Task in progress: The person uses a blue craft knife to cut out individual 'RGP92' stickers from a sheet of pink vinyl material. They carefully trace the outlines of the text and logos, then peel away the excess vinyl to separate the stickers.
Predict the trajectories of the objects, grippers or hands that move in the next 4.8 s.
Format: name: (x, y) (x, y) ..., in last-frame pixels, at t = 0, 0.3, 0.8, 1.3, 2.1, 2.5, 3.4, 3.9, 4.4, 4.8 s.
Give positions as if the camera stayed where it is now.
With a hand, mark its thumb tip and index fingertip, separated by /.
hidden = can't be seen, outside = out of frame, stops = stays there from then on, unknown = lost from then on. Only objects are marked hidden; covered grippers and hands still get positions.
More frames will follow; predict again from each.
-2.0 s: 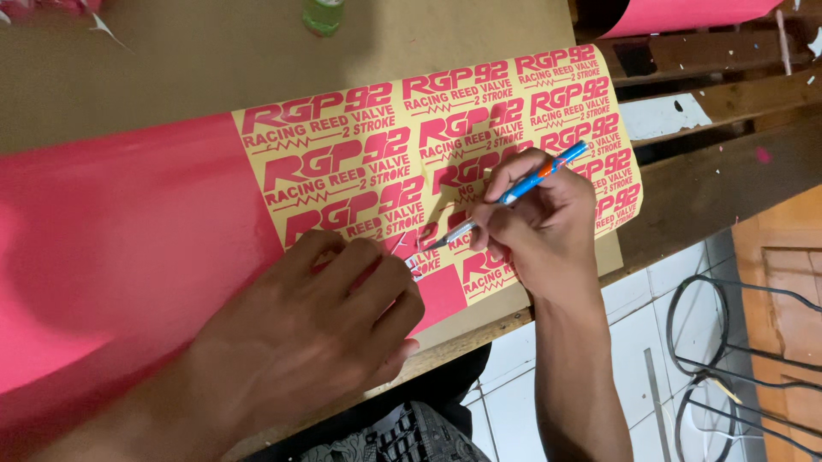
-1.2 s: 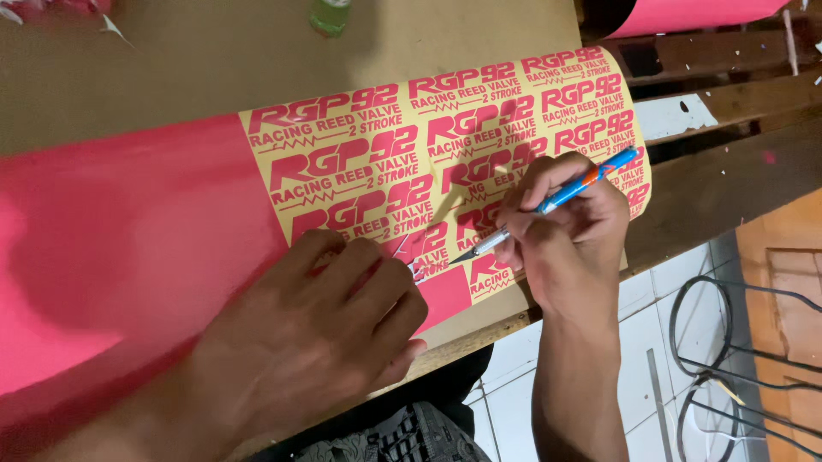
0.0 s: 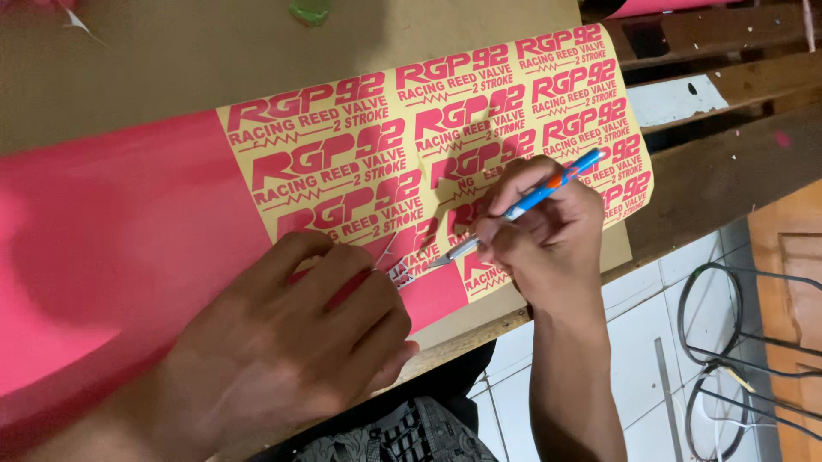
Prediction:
blue craft knife: (516, 210) (521, 205) (514, 209) (513, 209) (510, 216) (493, 228) (496, 218) (496, 218) (503, 204) (500, 206)
strip of excess pink vinyl: (397, 267) (394, 269) (391, 268) (388, 267) (387, 269) (386, 268) (380, 267) (371, 259) (376, 252) (378, 254)
left hand: (423, 333)/(376, 316) (421, 332)/(373, 317) (411, 328)/(362, 319) (409, 326)/(361, 318) (406, 319)/(355, 329) (408, 314)/(350, 330) (403, 316)/(353, 330) (395, 306)/(344, 324) (398, 318)/(348, 303) (399, 324)/(345, 303)
right hand: (494, 238)/(499, 213) (486, 211)/(508, 208) (480, 219)/(502, 214) (480, 220)/(499, 212) (481, 226)/(497, 219) (453, 239)/(472, 231) (455, 225)/(481, 220) (462, 223)/(483, 218) (475, 203)/(491, 204) (472, 206)/(492, 206)

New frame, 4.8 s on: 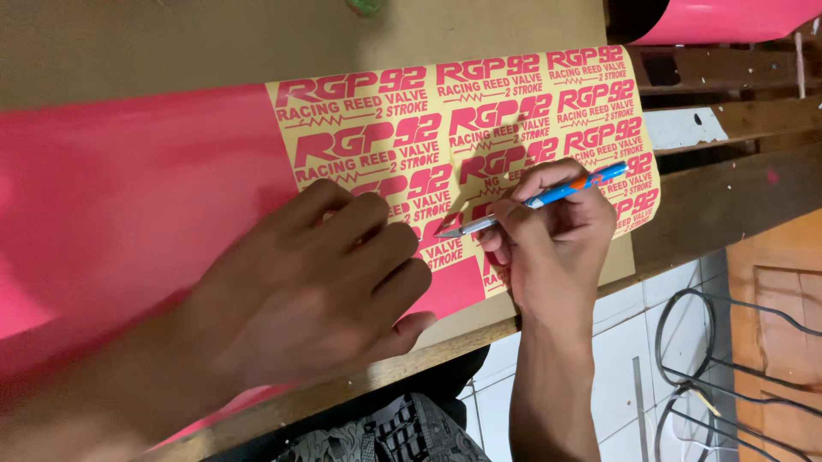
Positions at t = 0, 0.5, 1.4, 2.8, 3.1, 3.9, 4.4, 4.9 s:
blue craft knife: (532, 203) (527, 200) (546, 196) (525, 213) (523, 212) (525, 222) (515, 222) (524, 222)
strip of excess pink vinyl: (417, 237) (418, 238) (424, 245) (394, 265) stops
left hand: (431, 306)/(385, 281) (425, 306)/(386, 283) (432, 339)/(382, 278) (389, 333)/(347, 303) stops
right hand: (502, 201)/(525, 201) (497, 198)/(519, 199) (514, 192)/(539, 192) (491, 218)/(510, 214) (488, 219)/(509, 215) (486, 227)/(513, 223) (476, 224)/(502, 225) (480, 223)/(511, 225)

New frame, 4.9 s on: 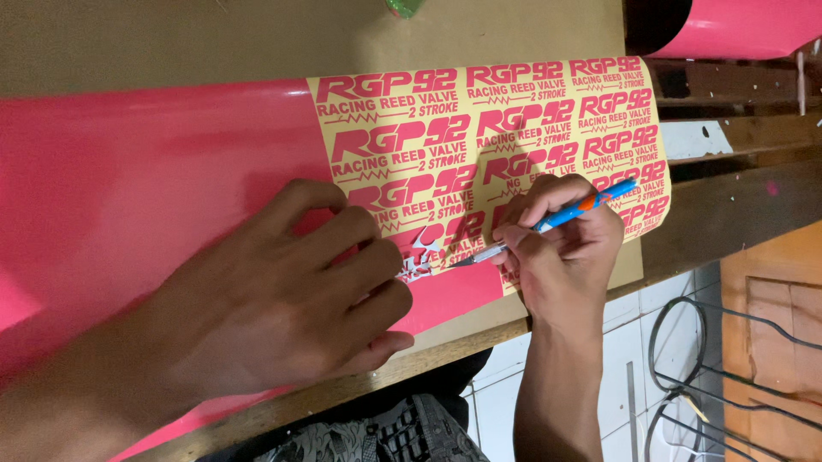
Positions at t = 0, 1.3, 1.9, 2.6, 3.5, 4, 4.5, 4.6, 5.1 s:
blue craft knife: (542, 226) (580, 210) (530, 218) (531, 218) (531, 220) (531, 222) (519, 213) stops
left hand: (418, 326)/(372, 296) (416, 338)/(372, 289) (421, 342)/(364, 296) (421, 338)/(352, 299) (398, 377)/(366, 305) stops
right hand: (498, 226)/(530, 229) (552, 214)/(575, 211) (501, 219)/(523, 215) (500, 219)/(522, 215) (499, 220)/(521, 217) (500, 223)/(522, 220) (490, 208)/(509, 210) (487, 208)/(508, 210) (493, 209)/(509, 211)

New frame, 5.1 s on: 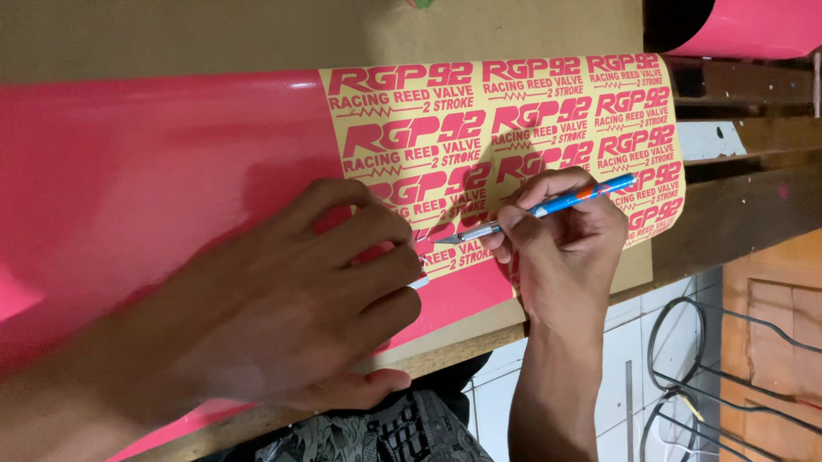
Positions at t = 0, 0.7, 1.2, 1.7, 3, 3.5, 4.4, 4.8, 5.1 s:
blue craft knife: (536, 210) (535, 208) (530, 214) (541, 217) (522, 216) (514, 226) (524, 229) (524, 226) (518, 224)
strip of excess pink vinyl: (421, 268) (422, 268) (419, 270) (416, 276) (408, 272) (404, 273) (399, 274) (398, 279) (395, 279)
left hand: (413, 378)/(377, 301) (413, 377)/(374, 302) (418, 379)/(370, 302) (415, 361)/(371, 301) (388, 291)/(359, 301) (401, 280)/(355, 300) (374, 286)/(343, 301) (379, 286)/(348, 301) (369, 283)/(343, 304)
right hand: (509, 206)/(525, 209) (504, 203)/(525, 206) (499, 212)/(518, 212) (510, 213)/(535, 213) (492, 214)/(512, 211) (484, 223)/(500, 221) (488, 225)/(513, 222) (485, 223)/(509, 221) (480, 223)/(503, 221)

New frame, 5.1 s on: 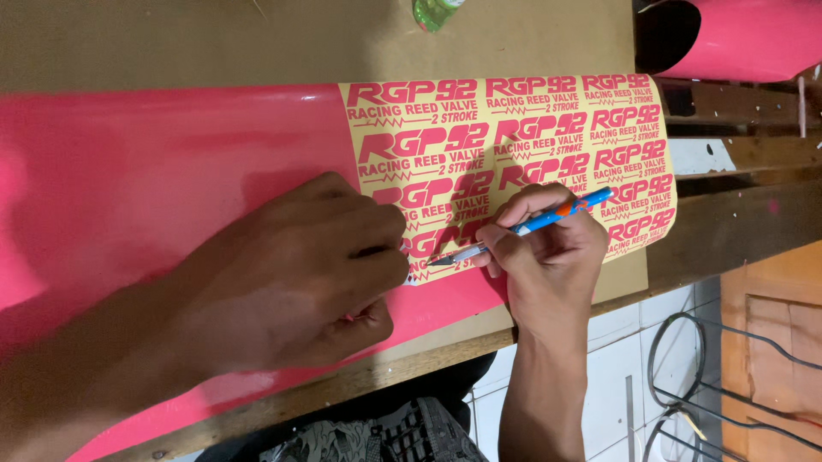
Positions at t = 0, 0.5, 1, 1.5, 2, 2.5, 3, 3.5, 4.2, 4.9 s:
strip of excess pink vinyl: (410, 273) (410, 276) (410, 277) (408, 277) (408, 275) (410, 276) (398, 276) (403, 275) (392, 273) (385, 268)
left hand: (386, 276)/(363, 294) (378, 279)/(359, 297) (383, 289)/(363, 295) (383, 289)/(359, 299) (382, 283)/(356, 296) (378, 280)/(354, 298) (351, 291)/(328, 306) (359, 302)/(348, 306) (290, 279)/(329, 299) (261, 254)/(316, 277)
right hand: (485, 227)/(507, 225) (485, 227)/(505, 225) (484, 227)/(506, 225) (480, 224)/(498, 225) (482, 226)/(500, 223) (483, 226)/(503, 226) (507, 217)/(524, 217) (494, 213)/(517, 197) (487, 224)/(512, 215) (482, 226)/(509, 217)

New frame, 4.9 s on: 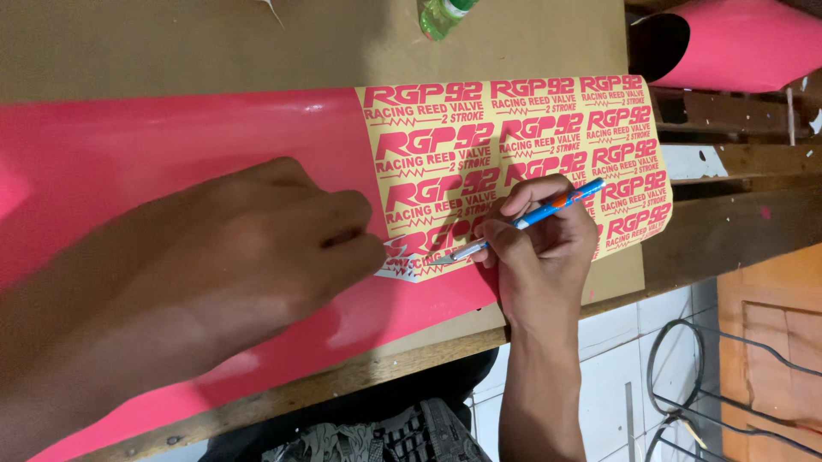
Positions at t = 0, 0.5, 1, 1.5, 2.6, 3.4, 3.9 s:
blue craft knife: (519, 223) (511, 221) (512, 221) (508, 227) (502, 230) (500, 232) (497, 235)
strip of excess pink vinyl: (398, 263) (388, 264) (372, 266) (364, 270) (360, 273) stops
left hand: (281, 252)/(334, 272) (315, 259)/(319, 279) (320, 272)/(302, 279) (304, 272)/(294, 280) (298, 276)/(286, 279) (295, 276)/(303, 273) (301, 268)/(287, 276)
right hand: (487, 223)/(512, 214) (484, 217)/(509, 215) (486, 215)/(507, 216) (477, 226)/(499, 223) (471, 229)/(493, 225) (468, 230)/(486, 230) (466, 236)/(482, 235)

